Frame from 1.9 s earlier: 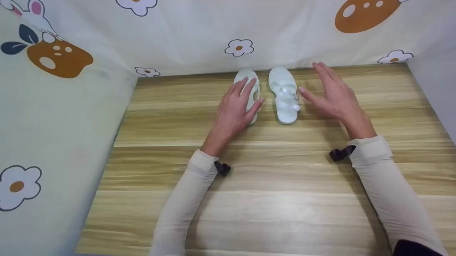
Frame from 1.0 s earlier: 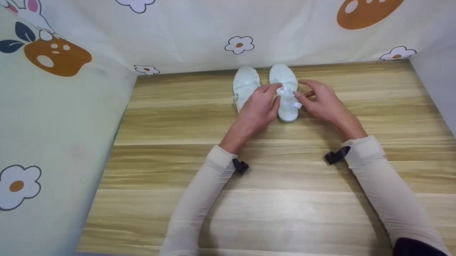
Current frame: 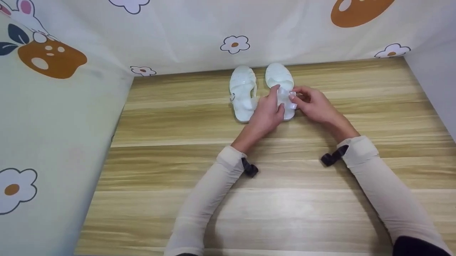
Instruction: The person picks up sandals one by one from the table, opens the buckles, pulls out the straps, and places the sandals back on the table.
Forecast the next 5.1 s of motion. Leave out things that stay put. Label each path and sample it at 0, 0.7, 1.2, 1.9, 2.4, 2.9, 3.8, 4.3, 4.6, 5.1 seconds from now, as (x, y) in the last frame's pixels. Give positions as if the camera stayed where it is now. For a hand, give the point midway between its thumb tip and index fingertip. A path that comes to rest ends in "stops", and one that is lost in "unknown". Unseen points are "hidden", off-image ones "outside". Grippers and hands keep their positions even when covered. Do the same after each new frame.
white buckle sandal: (282, 92) (284, 95) (286, 97) (285, 111) (285, 118) (284, 111) (287, 118) stops
left hand: (279, 96) (281, 100) (283, 107) (282, 125) (282, 130) (302, 129) (295, 127) stops
right hand: (287, 97) (291, 100) (294, 106) (294, 124) (293, 130) (297, 129) stops

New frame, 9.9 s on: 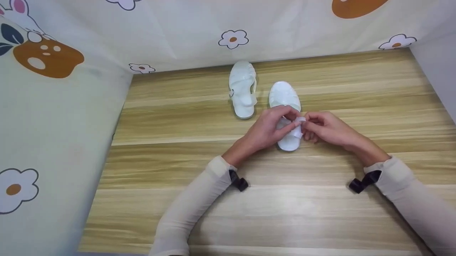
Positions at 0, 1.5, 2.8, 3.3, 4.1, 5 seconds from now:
left hand: (297, 122) (295, 123) (291, 124) (291, 126) stops

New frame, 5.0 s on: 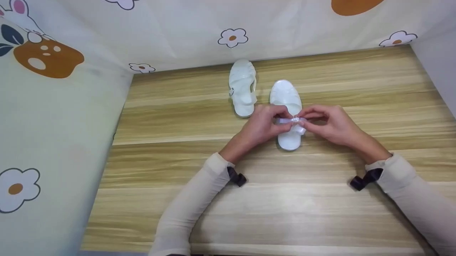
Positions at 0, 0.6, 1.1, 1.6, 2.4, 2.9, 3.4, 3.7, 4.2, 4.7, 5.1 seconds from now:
white buckle sandal: (287, 114) (287, 115) (287, 115) (288, 115) (288, 115) (287, 109) (284, 93) (282, 87) (282, 84) stops
left hand: (288, 124) (279, 122) (286, 118) (283, 107) (279, 114) (279, 112) (279, 98) (281, 91) (280, 86) (283, 88) (270, 74)
right hand: (296, 123) (298, 122) (296, 122) (298, 123) (296, 123) (293, 117) (291, 98) (289, 90) (289, 85) (293, 81) (282, 74)

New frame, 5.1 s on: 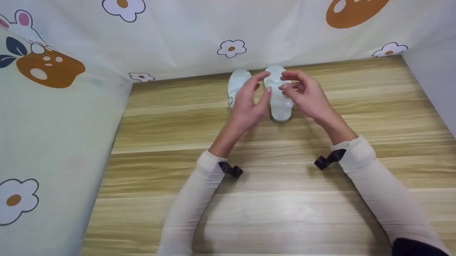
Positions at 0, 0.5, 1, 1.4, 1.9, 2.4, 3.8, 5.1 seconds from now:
white buckle sandal: (236, 90) (236, 90) (240, 98) (242, 98) (244, 99) (246, 105) (254, 124) (255, 125)
left hand: (268, 83) (234, 90) (231, 97) (233, 100) (234, 100) (236, 108) (247, 131) (244, 133)
right hand: (280, 84) (253, 95) (250, 98) (250, 99) (251, 100) (252, 108) (261, 132) (249, 135)

